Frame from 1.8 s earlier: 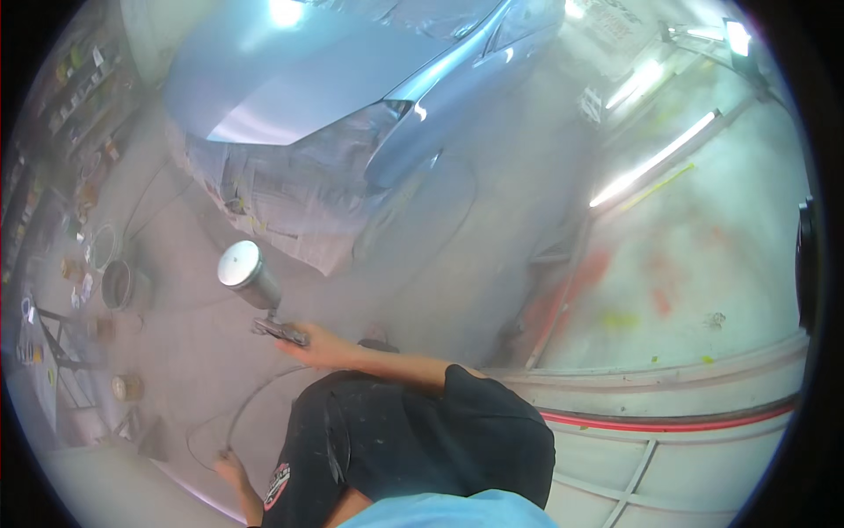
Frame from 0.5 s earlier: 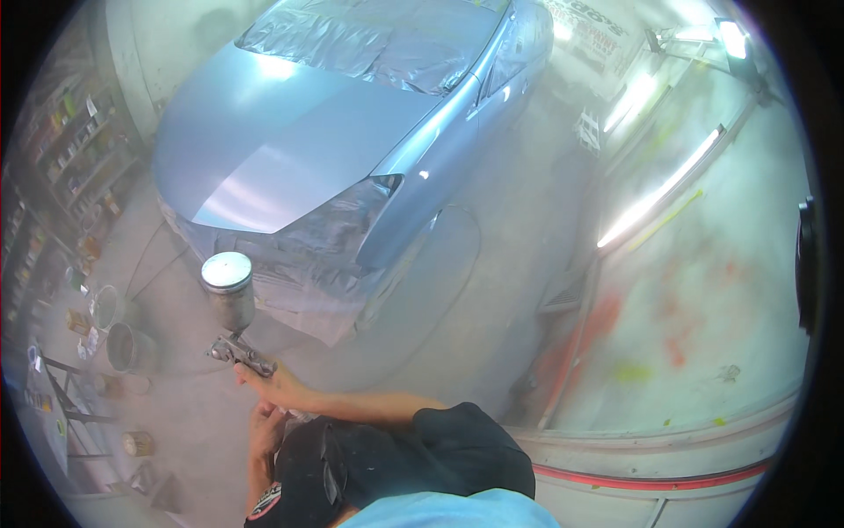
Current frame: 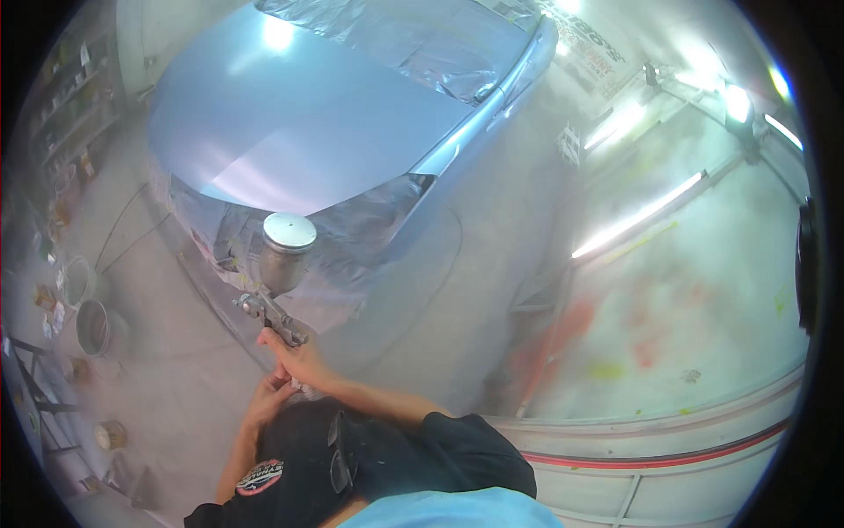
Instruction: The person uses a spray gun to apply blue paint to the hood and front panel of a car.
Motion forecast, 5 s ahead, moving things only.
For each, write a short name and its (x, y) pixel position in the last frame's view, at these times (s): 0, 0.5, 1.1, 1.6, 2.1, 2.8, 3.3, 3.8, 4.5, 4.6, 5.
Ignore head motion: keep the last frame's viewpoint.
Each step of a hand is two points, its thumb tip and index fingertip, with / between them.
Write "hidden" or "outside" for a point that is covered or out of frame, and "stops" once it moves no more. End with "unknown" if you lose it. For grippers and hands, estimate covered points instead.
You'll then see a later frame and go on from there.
metal spray gun with paint cup: (278, 280) (243, 274) (242, 129) outside outside outside (291, 13) outside (169, 96) (155, 118) (225, 69)
dark air hose: (293, 387) (261, 386) (252, 329) (221, 223) (190, 201) (215, 160) (243, 136) (261, 129) (167, 280) (163, 298) (186, 237)
left hand: (297, 383)/(299, 369) (274, 394)/(289, 391) (227, 383)/(230, 392) (199, 390)/(203, 400) (176, 382)/(171, 399) (161, 354)/(165, 384) (158, 308)/(165, 345) (165, 271)/(182, 307) (143, 437)/(159, 453) (142, 448)/(159, 461) (137, 402)/(157, 423)
right hand: (265, 335)/(266, 342) (239, 317)/(235, 333) (232, 164)/(224, 179) outside outside/(263, 3) outside/(269, 16) (289, 13)/(295, 29) (345, 2)/(352, 12) (160, 116)/(172, 120) (146, 136)/(158, 141) (219, 77)/(233, 87)

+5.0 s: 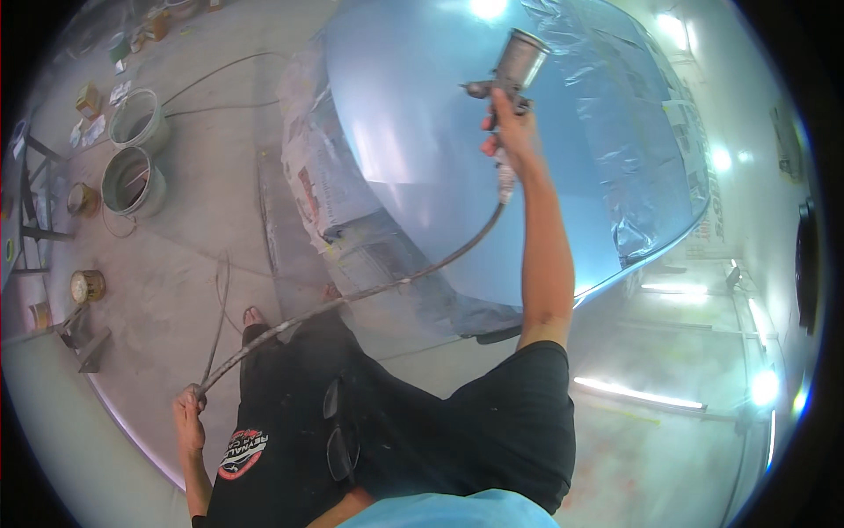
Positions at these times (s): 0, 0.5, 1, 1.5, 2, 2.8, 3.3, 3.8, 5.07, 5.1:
metal spray gun with paint cup: (508, 83) (629, 111) (606, 105) (403, 104) (544, 136) (647, 161) (497, 148) (481, 177) (593, 199) (585, 198)
dark air hose: (365, 293) (502, 239) (451, 282) (290, 343) (376, 334) (488, 287) (354, 355) (345, 367) (429, 362) (417, 364)
left hand: (187, 389)/(198, 407) (331, 357)/(324, 368) (249, 354)/(255, 375) (160, 404)/(174, 417) (189, 387)/(198, 404) (298, 364)/(299, 376) (194, 386)/(205, 405) (189, 393)/(200, 411) (255, 384)/(257, 402) (246, 383)/(249, 403)
right hand: (499, 90)/(495, 108) (622, 107)/(614, 120) (594, 111)/(587, 127) (371, 124)/(378, 135) (532, 146)/(523, 162) (635, 159)/(627, 168) (472, 171)/(470, 180) (465, 199)/(461, 208) (583, 210)/(574, 223) (567, 212)/(559, 224)

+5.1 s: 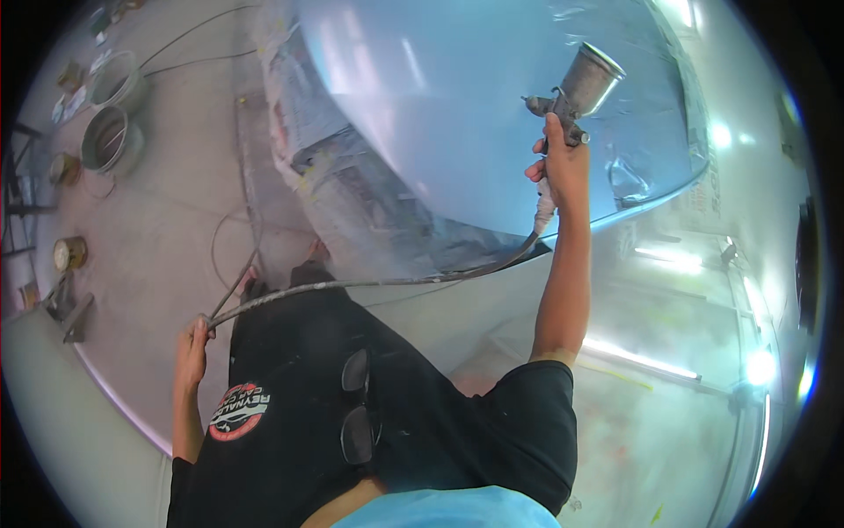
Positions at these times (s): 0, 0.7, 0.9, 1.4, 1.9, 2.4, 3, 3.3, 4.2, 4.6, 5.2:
metal spray gun with paint cup: (571, 103) (488, 125) (580, 143) (654, 163) (619, 167) (407, 161) (618, 192) (658, 194) (471, 208) (502, 224) (656, 218)
dark air hose: (376, 282) (329, 310) (407, 296) (512, 271) (442, 301) (319, 328) (463, 311) (513, 297) (355, 349) (376, 354) (524, 317)
left hand: (200, 318)/(206, 342) (182, 341)/(187, 357) (221, 330)/(219, 350) (337, 327)/(323, 337) (256, 316)/(256, 334) (203, 330)/(203, 346) (279, 329)/(266, 343) (348, 337)/(331, 346) (231, 345)/(229, 357) (247, 347)/(238, 357) (372, 350)/(350, 353)
right hand: (550, 115)/(544, 134) (465, 151)/(462, 163) (567, 160)/(556, 172) (646, 165)/(637, 177) (598, 183)/(591, 194) (383, 208)/(393, 210) (606, 207)/(596, 215) (648, 198)/(638, 206) (443, 246)/(450, 243) (480, 259)/(475, 255) (646, 224)/(635, 230)

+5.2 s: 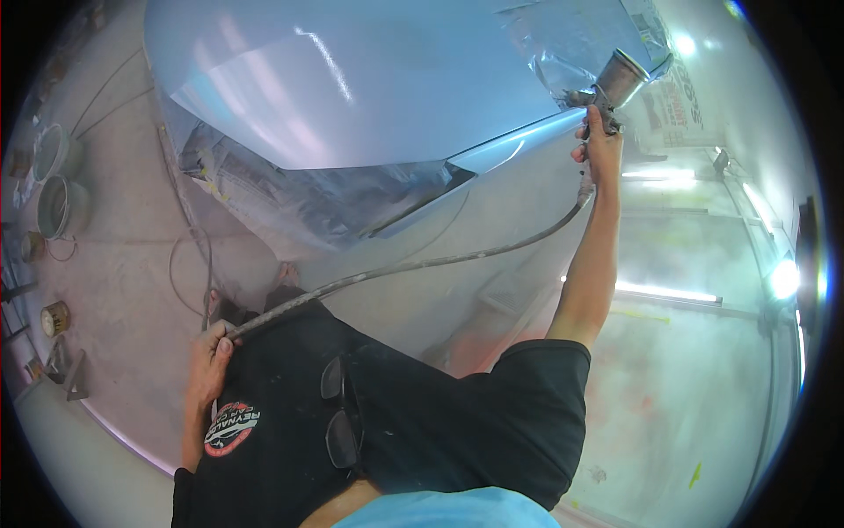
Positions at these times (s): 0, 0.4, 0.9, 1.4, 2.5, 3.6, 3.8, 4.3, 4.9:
metal spray gun with paint cup: (605, 96) (584, 118) (347, 195) (538, 164) (514, 202) (652, 153) (624, 160) (336, 201) (126, 207)
dark air hose: (415, 265) (374, 298) (259, 358) (353, 327) (333, 342) (492, 230) (424, 267) (148, 326) (70, 291)
left hand: (225, 340)/(231, 348) (201, 344)/(211, 354) (152, 358)/(161, 371) (184, 350)/(191, 360) (177, 334)/(191, 344) (294, 307)/(301, 310) (235, 296)/(233, 314) (74, 321)/(84, 338) (19, 323)/(29, 322)
right hand: (591, 106)/(583, 121) (562, 134)/(555, 150) (330, 250)/(341, 247) (520, 191)/(512, 198) (481, 243)/(481, 240) (636, 148)/(629, 153) (610, 169)/(602, 170) (294, 237)/(307, 231) (108, 250)/(125, 238)

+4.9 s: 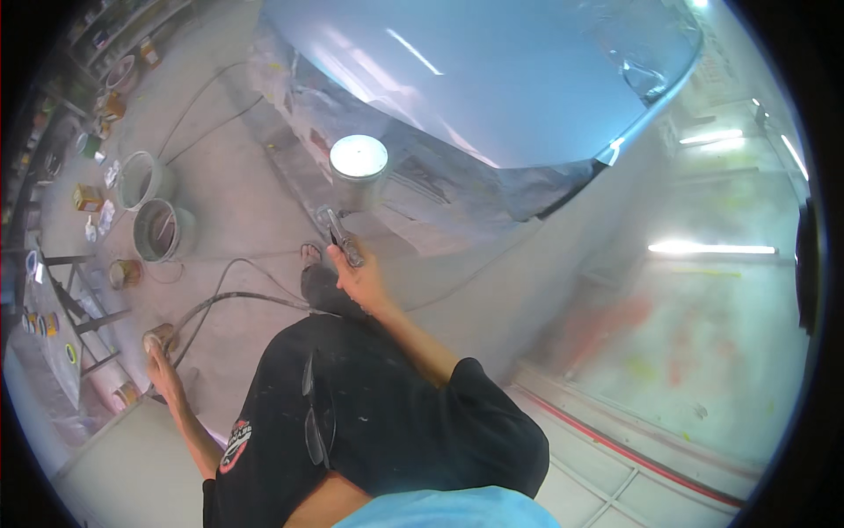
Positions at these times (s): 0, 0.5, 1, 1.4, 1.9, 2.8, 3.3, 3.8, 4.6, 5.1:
metal spray gun with paint cup: (350, 206) (338, 138) (307, 95) (391, 189) (277, 12) (334, 125) (189, 4) (149, 16) (113, 28) (131, 16)
dark air hose: (253, 296) (192, 260) (240, 230) (218, 209) (186, 148) (205, 171) (119, 162) (77, 117) (37, 150) (87, 129)
left hand: (151, 340)/(164, 338) (148, 343)/(140, 343) (161, 315)/(158, 314) (150, 253)/(149, 253) (138, 257)/(137, 259) (136, 238)/(136, 242) (92, 281)/(92, 278) (55, 142)/(57, 140) unknown
right hand: (335, 247)/(341, 237) (312, 165)/(309, 172) (277, 119)/(272, 131) (368, 170)/(364, 183) (251, 18)/(267, 21) (318, 112)/(318, 131) (178, 10)/(190, 17) (140, 26)/(149, 33) (110, 33)/(115, 42) (127, 26)/(136, 29)

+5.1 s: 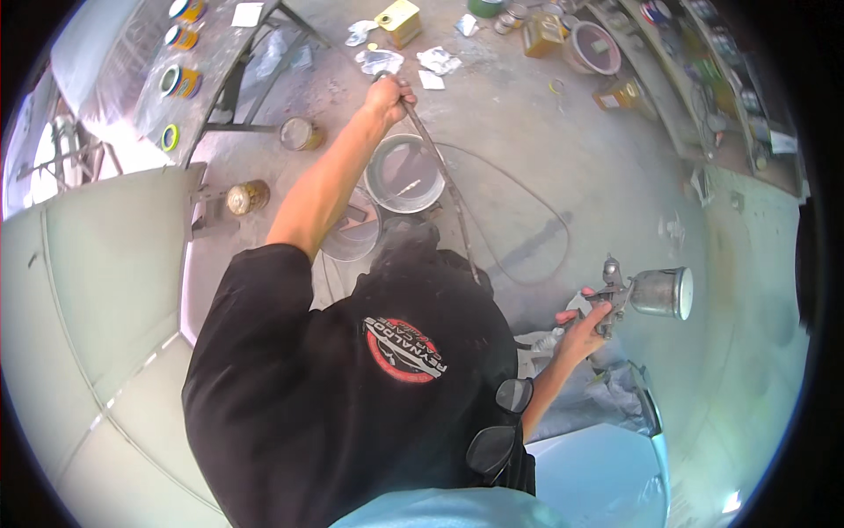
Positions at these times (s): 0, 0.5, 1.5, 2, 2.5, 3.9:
metal spray gun with paint cup: (630, 293) (625, 308) (681, 329) (481, 500) outside outside
dark air hose: (450, 185) (480, 164) (717, 250) (624, 284) (583, 399) (585, 463)
left hand: (396, 82)/(397, 78) (471, 89)/(470, 94) (783, 258)/(779, 257) (684, 215)/(685, 207) (665, 272)/(665, 260) (697, 341)/(694, 326)
right hand: (610, 301)/(602, 291) (601, 320)/(587, 312) (681, 300)/(671, 301) (494, 495)/(487, 463) outside outside

